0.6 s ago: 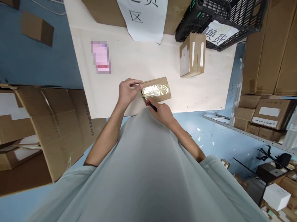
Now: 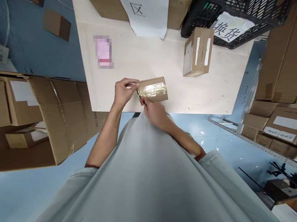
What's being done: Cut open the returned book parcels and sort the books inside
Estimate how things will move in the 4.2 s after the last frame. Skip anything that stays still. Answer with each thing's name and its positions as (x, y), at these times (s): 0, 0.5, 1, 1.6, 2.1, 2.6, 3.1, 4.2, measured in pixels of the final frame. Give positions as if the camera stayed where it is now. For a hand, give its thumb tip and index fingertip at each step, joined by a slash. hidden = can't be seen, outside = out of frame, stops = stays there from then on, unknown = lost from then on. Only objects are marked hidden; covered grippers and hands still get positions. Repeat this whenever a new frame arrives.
small taped cardboard parcel: (152, 91) (152, 91) (152, 92) (151, 92) (151, 91) (151, 91) (152, 92) (139, 96)
red and black utility knife: (144, 103) (164, 102) (170, 99) (171, 95) (168, 98) (168, 94) (168, 98) (165, 97)
left hand: (140, 83)/(139, 81) (143, 83)/(141, 78) (165, 92)/(164, 93) (164, 93)/(165, 94) (162, 92)/(164, 93) (162, 92)/(165, 91) (161, 94)/(165, 93) (132, 103)/(127, 93)
right hand: (146, 106)/(144, 99) (165, 104)/(161, 95) (171, 101)/(170, 93) (171, 98)/(172, 93) (168, 99)/(169, 92) (168, 96)/(168, 93) (169, 104)/(170, 98) (164, 92)/(163, 92)

